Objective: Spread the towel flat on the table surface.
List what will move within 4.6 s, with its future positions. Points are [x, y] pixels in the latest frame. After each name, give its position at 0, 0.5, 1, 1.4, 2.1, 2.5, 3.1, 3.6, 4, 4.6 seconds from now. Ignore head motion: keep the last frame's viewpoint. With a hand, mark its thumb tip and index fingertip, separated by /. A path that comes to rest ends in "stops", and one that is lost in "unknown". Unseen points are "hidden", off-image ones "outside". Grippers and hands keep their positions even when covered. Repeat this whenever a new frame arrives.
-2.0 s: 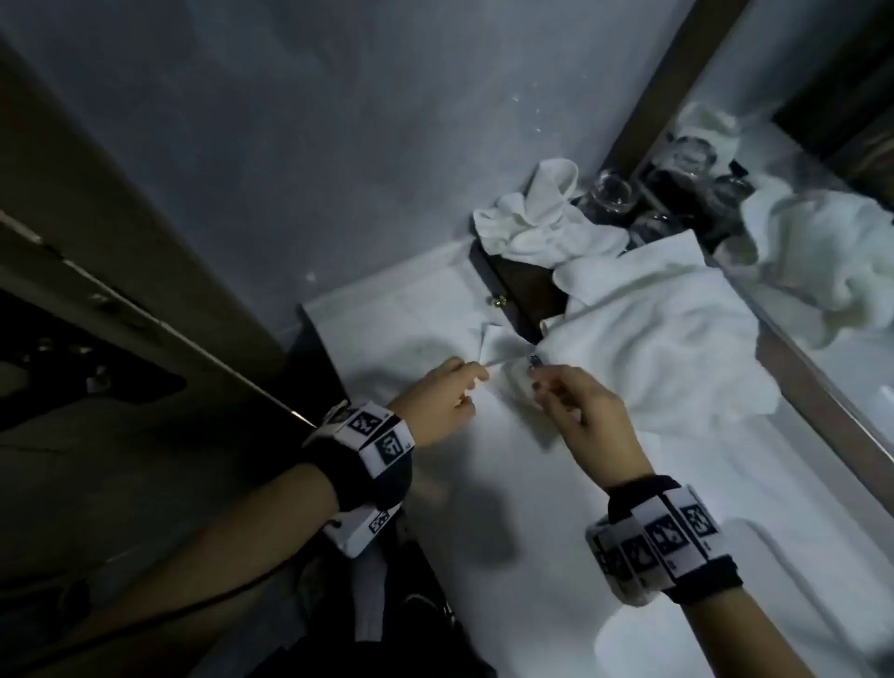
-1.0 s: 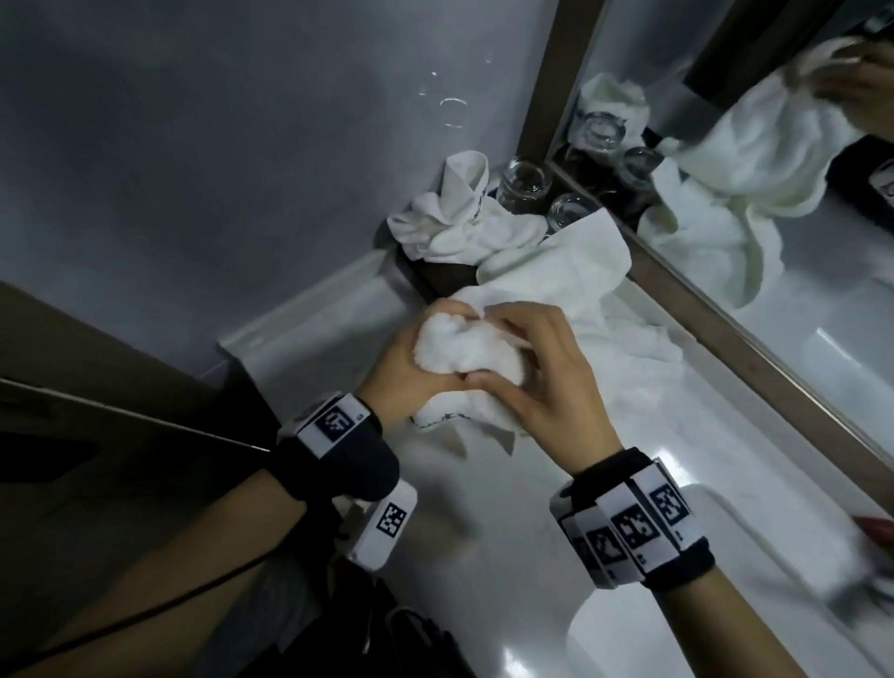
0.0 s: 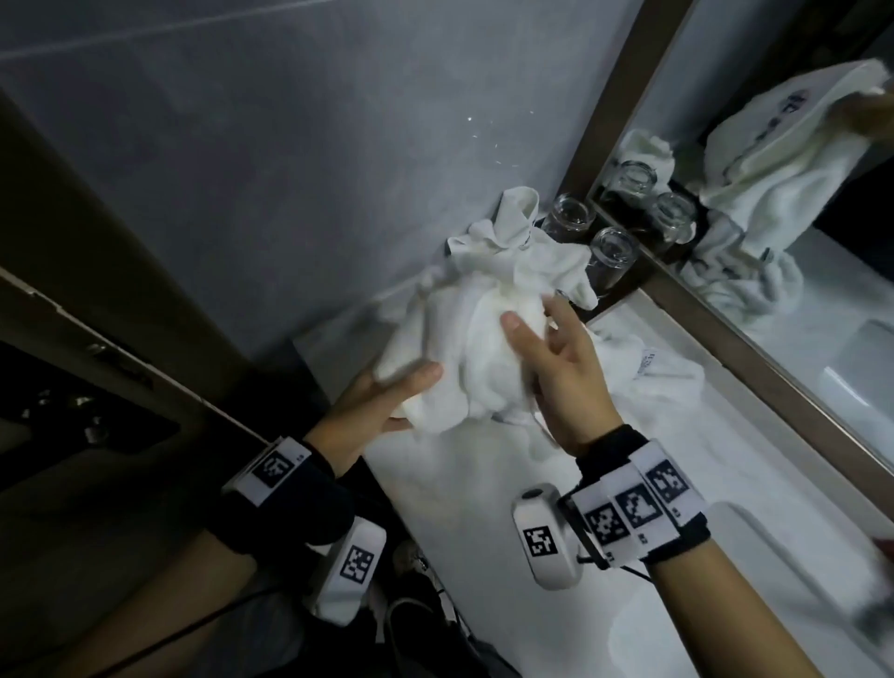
large white towel with a faint stain: [468, 343] [469, 307] [469, 381] [446, 417] [461, 423] [452, 409] [458, 393] [462, 400] [466, 411] [452, 398]
white towel with red lettering: [636, 375] [636, 375] [636, 375] [607, 373] [649, 376] stops
left hand: [446, 370]/[438, 346] [448, 267]/[434, 268] [493, 379]/[462, 350] [442, 439]/[394, 371] [465, 421]/[451, 438] [450, 345]/[401, 324] [428, 359]/[426, 316] [452, 383]/[404, 294] [449, 351]/[435, 287] [370, 300]/[369, 257]
right hand: [497, 317]/[502, 300] [496, 412]/[505, 368] [481, 436]/[491, 424] [528, 412]/[535, 369] [589, 405]/[578, 365] [452, 372]/[481, 339] [470, 334]/[471, 322] [473, 272]/[488, 290] [445, 340]/[452, 300] [558, 292]/[553, 279]

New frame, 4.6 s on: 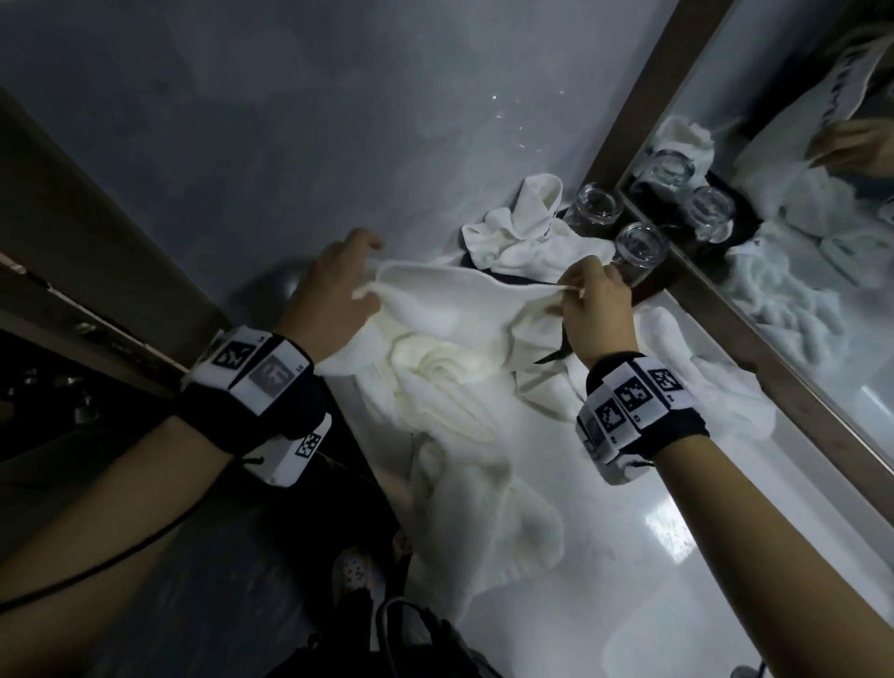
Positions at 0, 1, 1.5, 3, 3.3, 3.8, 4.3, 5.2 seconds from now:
large white towel with a faint stain: [454, 398] [444, 417] [441, 474] [483, 562] [475, 554] [481, 568] [469, 536] [497, 613]
left hand: [373, 290]/[374, 245] [436, 478]/[444, 451] [402, 511]/[401, 496] outside/[362, 670] outside/[423, 669] outside outside outside
right hand: [576, 292]/[572, 277] [443, 470]/[454, 424] [540, 516]/[547, 464] [649, 588]/[654, 562] outside/[605, 563] [631, 658]/[600, 572] [604, 663]/[589, 558] [615, 652]/[612, 633]

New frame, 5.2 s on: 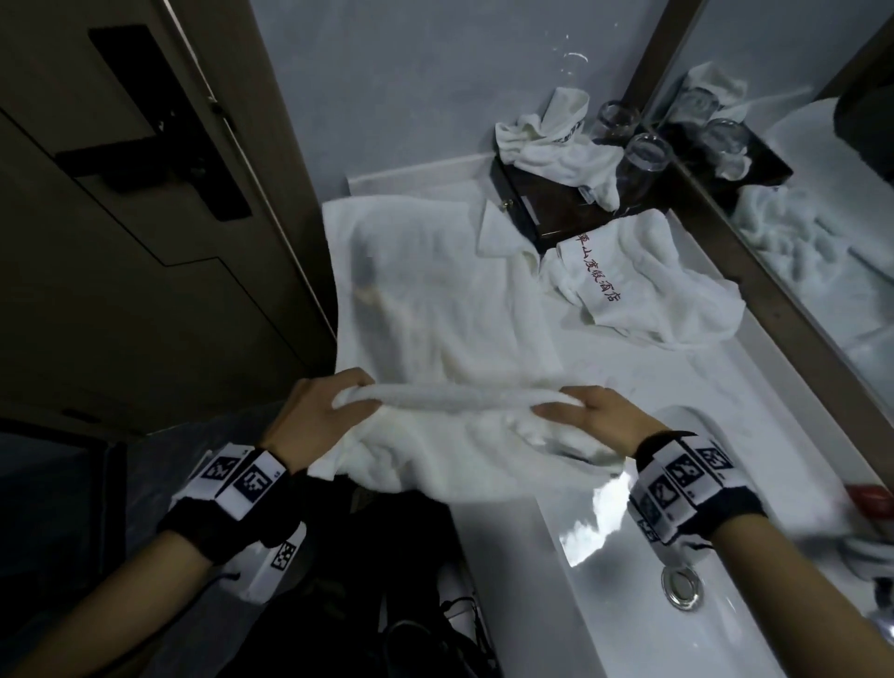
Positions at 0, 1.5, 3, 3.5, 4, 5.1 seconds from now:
large white towel with a faint stain: [447, 356] [452, 303] [462, 281] [459, 283] [460, 285] [484, 322]
left hand: [372, 394]/[374, 401] [446, 232]/[484, 230] [502, 192]/[503, 203] [490, 207]/[482, 224] [490, 205]/[483, 224] [400, 236]/[389, 235]
right hand: [534, 408]/[540, 416] [503, 269]/[476, 248] [503, 240]/[522, 223] [519, 223]/[517, 202] [488, 224]/[499, 240] [657, 272]/[669, 269]

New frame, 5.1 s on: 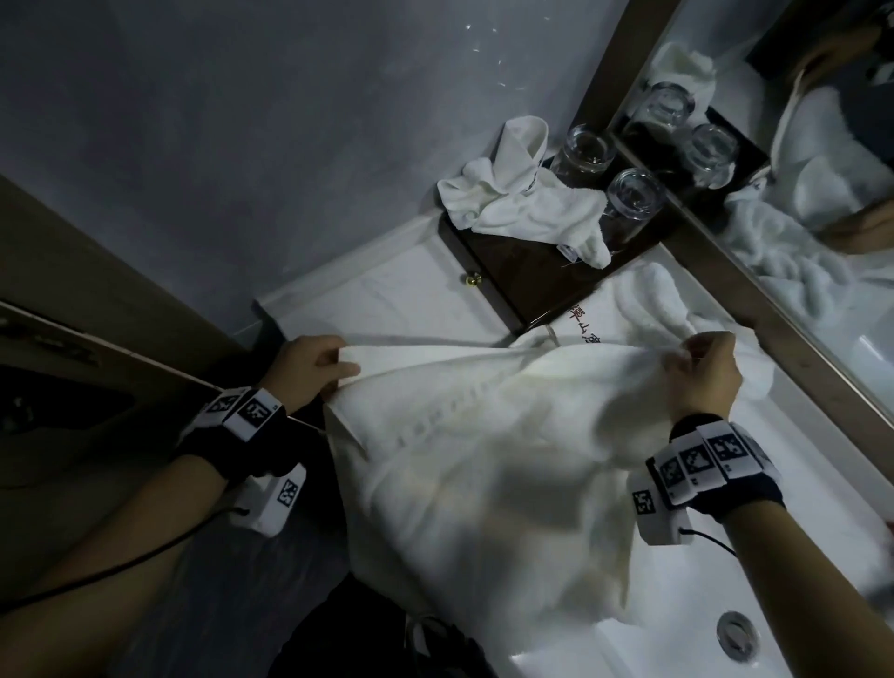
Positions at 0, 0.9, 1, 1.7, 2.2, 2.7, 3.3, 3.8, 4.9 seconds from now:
large white towel with a faint stain: [496, 468] [482, 473] [479, 471] [486, 470] [485, 460] [458, 459] [479, 469] [487, 496] [500, 501]
left hand: [355, 370]/[340, 373] [348, 372]/[357, 359] [348, 375]/[358, 353] [374, 380]/[374, 363] [366, 425]/[364, 425] [302, 501]/[311, 504] [323, 561]/[318, 578] [311, 576]/[314, 581] [325, 576]/[308, 538]
right hand: [679, 355]/[690, 345] [388, 356]/[399, 377] [367, 365]/[384, 372] [371, 366]/[378, 327] [411, 288]/[421, 292] [439, 328]/[435, 297] [582, 507]/[614, 481] [603, 593]/[614, 573] [636, 549]/[659, 536]

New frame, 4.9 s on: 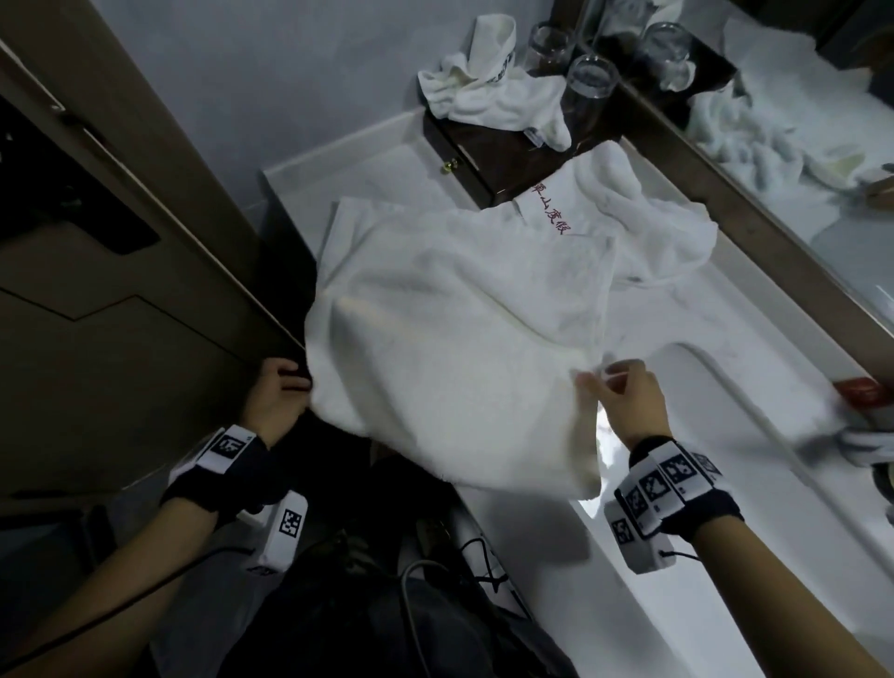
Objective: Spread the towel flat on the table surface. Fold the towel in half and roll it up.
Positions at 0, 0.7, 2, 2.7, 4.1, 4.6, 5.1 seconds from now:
large white towel with a faint stain: [461, 335] [469, 322] [490, 328] [473, 301] [467, 281] [472, 285] [465, 289]
left hand: [309, 396]/[297, 369] [437, 239]/[455, 220] [429, 246]/[430, 233] [385, 174]/[400, 168] [374, 159]/[360, 159] [383, 221]/[393, 190] [473, 376]/[493, 325]
right hand: [578, 371]/[603, 370] [578, 271]/[591, 258] [644, 229]/[647, 230] [630, 233]/[638, 228] [633, 224]/[640, 238] [600, 225]/[647, 227] [575, 342]/[603, 319]

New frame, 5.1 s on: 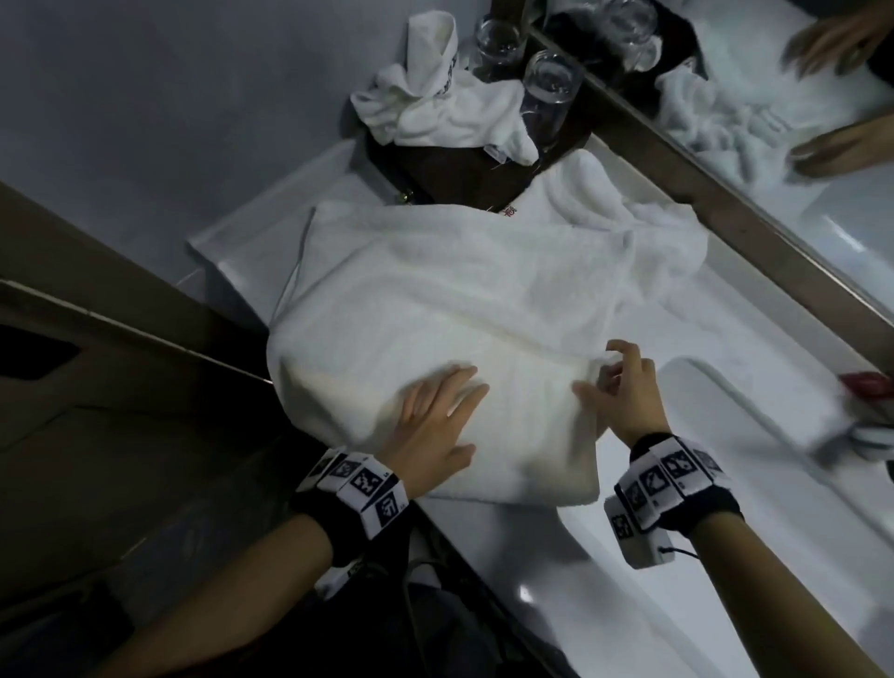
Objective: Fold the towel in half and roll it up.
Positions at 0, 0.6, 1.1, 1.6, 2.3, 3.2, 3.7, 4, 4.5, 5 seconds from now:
large white towel with a faint stain: [447, 343] [460, 359] [463, 384] [451, 384] [445, 363] [427, 375] [425, 397] [420, 387] [426, 373] [438, 342]
left hand: [472, 445]/[484, 383] [473, 488]/[476, 459] [446, 527]/[466, 522] [340, 477]/[345, 466] [300, 383]/[305, 381] [237, 429]/[256, 430] [242, 423]/[231, 441] [246, 466]/[234, 437] [245, 457]/[260, 438] [268, 394]/[264, 362]
right hand: [574, 383]/[599, 351] [589, 432]/[591, 444] [562, 500]/[599, 516] [493, 473]/[507, 432] [341, 455]/[342, 379] [354, 493]/[356, 389] [433, 529]/[408, 448] [513, 499]/[466, 428] [584, 468]/[577, 470] [615, 360]/[611, 357]

